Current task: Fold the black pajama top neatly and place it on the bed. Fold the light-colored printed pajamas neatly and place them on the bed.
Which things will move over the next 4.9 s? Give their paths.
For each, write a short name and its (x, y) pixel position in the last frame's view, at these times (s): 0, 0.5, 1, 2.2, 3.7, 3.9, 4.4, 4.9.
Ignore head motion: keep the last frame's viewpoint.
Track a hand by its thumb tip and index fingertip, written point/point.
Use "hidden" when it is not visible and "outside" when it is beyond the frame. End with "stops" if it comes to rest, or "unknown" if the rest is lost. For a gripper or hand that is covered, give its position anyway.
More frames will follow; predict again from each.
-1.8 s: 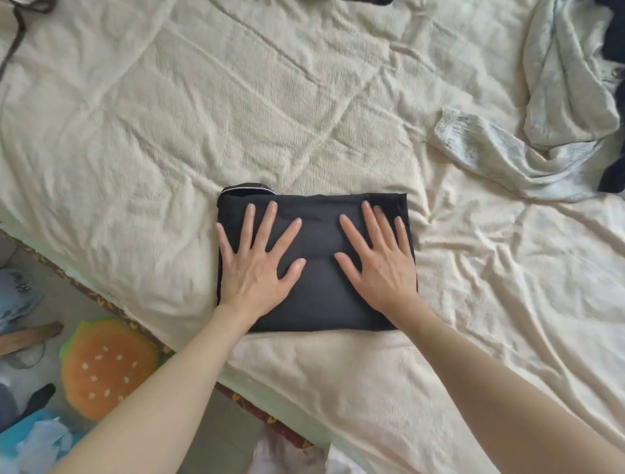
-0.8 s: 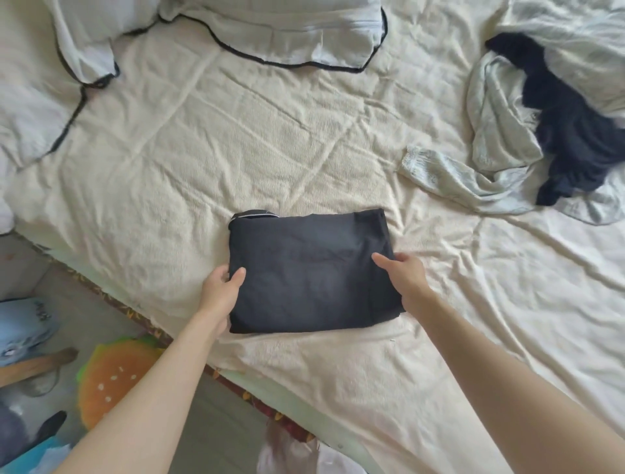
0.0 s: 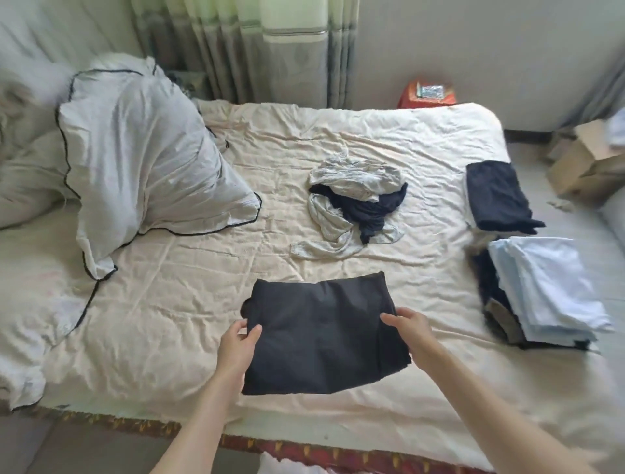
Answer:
black pajama top: (324, 335) (435, 359) (524, 257) (497, 203) (493, 196) stops
light-colored printed pajama top: (356, 179) (356, 179) (356, 179) (356, 179) (356, 179) (360, 177) (392, 197) (457, 270)
left hand: (259, 325)/(254, 321) (394, 327)/(391, 323) (536, 201)/(519, 195) (509, 206)/(509, 193) (374, 292)/(355, 258) (374, 292)/(355, 258) (376, 273)/(359, 260) (462, 227)/(449, 224)
right hand: (382, 317)/(379, 315) (535, 373)/(535, 369) outside (533, 199)/(533, 194) (376, 195)/(372, 177) (370, 188)/(367, 183) (412, 186)/(415, 186) (465, 202)/(468, 205)

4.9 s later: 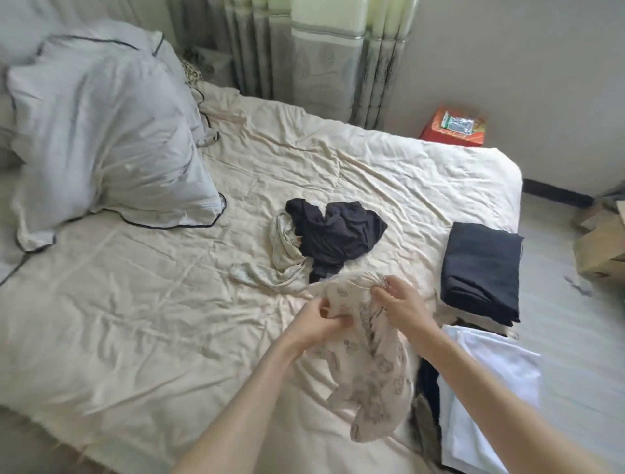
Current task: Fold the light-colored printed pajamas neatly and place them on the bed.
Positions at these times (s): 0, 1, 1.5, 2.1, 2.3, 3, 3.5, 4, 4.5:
light-colored printed pajama top: (369, 352) outside outside outside outside outside outside outside outside

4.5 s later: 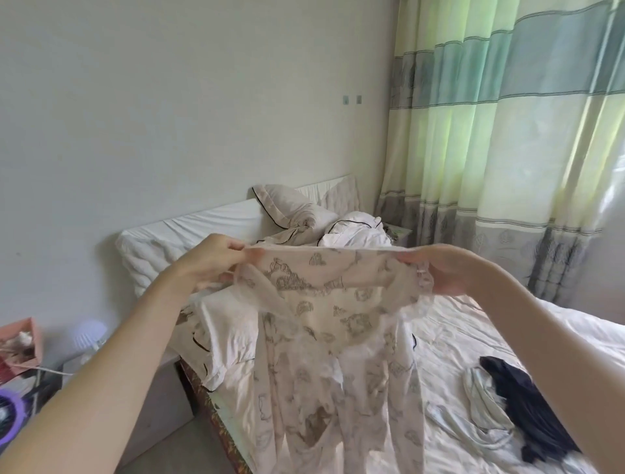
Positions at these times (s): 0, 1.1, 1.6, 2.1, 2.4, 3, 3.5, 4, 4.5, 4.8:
light-colored printed pajama top: (337, 362) (317, 407) (326, 388) (324, 386) (323, 382) (328, 371) (334, 365) (354, 397) (357, 397) (361, 449)
left hand: (267, 253)/(254, 264) (234, 302)/(237, 295) (258, 293)/(252, 301) (271, 279)/(272, 291) (274, 279)/(283, 278) (268, 282)/(274, 262) (276, 293)/(283, 292) (332, 293)/(321, 295) (307, 323)/(299, 316) (280, 396)/(275, 398)
right hand: (393, 262)/(384, 265) (375, 326)/(365, 311) (383, 281)/(387, 295) (395, 270)/(391, 287) (382, 266)/(370, 275) (382, 287)/(386, 291) (379, 285)/(392, 299) (401, 286)/(405, 294) (407, 297)/(418, 308) (418, 376)/(432, 387)

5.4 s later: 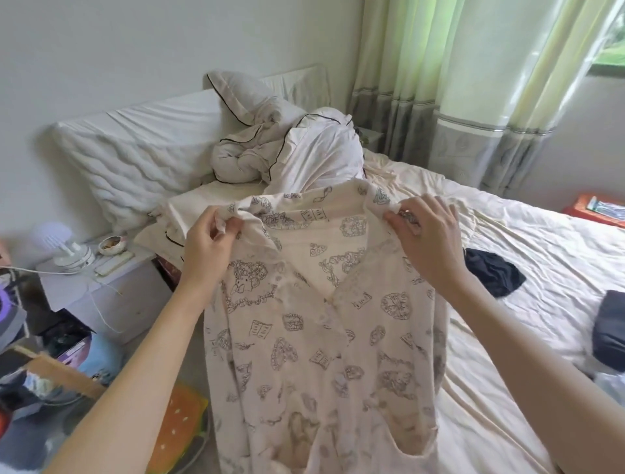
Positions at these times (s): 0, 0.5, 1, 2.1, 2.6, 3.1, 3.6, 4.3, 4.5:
light-colored printed pajama top: (327, 337) (315, 272) (305, 277) (305, 291) (294, 287) (286, 284) (287, 281) (281, 276) (291, 281)
left hand: (238, 216)/(232, 228) (268, 214)/(272, 210) (274, 229)/(274, 228) (240, 284)/(238, 287) (218, 274)/(221, 276) (212, 277)/(212, 280) (201, 285)/(193, 283) (238, 246)/(241, 246) (272, 261)/(279, 256)
right hand: (389, 212)/(400, 214) (335, 217)/(339, 220) (321, 228)/(325, 231) (272, 294)/(275, 283) (265, 293)/(273, 286) (249, 290)/(262, 278) (245, 295)/(261, 282) (265, 286)/(274, 279) (285, 292)/(295, 284)

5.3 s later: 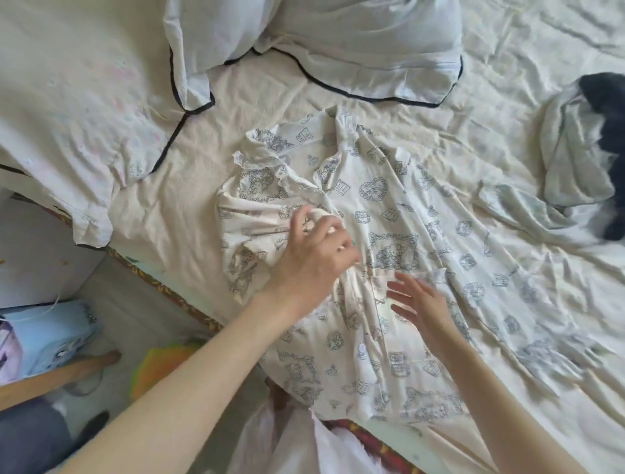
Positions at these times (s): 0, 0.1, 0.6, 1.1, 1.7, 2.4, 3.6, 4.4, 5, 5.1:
light-colored printed pajama top: (356, 269) (357, 265) (359, 264) (368, 263) (366, 266) (319, 252) (341, 262) (335, 280) (343, 277) (345, 275)
left hand: (331, 259)/(350, 259) (385, 285)/(419, 287) (315, 302)/(336, 271) (345, 285)/(350, 280) (290, 296)/(295, 291) (235, 271)/(230, 282) (251, 321)/(249, 325) (232, 390)/(233, 392) (335, 348)/(334, 316) (366, 339)/(367, 305)
right hand: (400, 276)/(390, 274) (438, 283)/(420, 283) (402, 266)/(423, 251) (458, 280)/(469, 299) (416, 274)/(423, 268) (226, 184)/(235, 194) (367, 307)/(370, 286) (413, 369)/(419, 337) (475, 343)/(477, 329) (498, 326)/(504, 310)

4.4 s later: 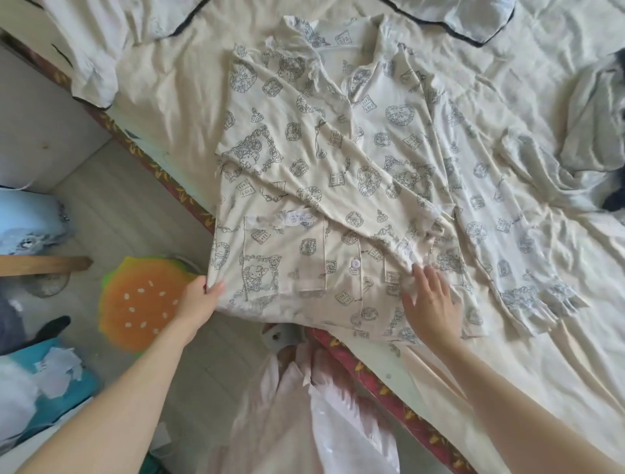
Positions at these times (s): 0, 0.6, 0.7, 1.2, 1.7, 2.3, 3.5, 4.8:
light-colored printed pajama top: (347, 191) (357, 185) (358, 186) (359, 186) (426, 177) (357, 164) (355, 157) (352, 165)
left hand: (220, 282)/(221, 286) (337, 251)/(340, 223) (368, 249)/(374, 219) (376, 253)/(380, 230) (436, 184)/(433, 196) (344, 186)/(355, 185) (422, 52)/(419, 59) (326, 200)/(340, 193)
right hand: (405, 290)/(416, 262) (471, 270)/(473, 262) (494, 259)/(501, 249) (526, 243)/(535, 250) (552, 174)/(537, 178) (434, 218)/(419, 226) (456, 148)/(451, 147) (361, 190)/(353, 200)

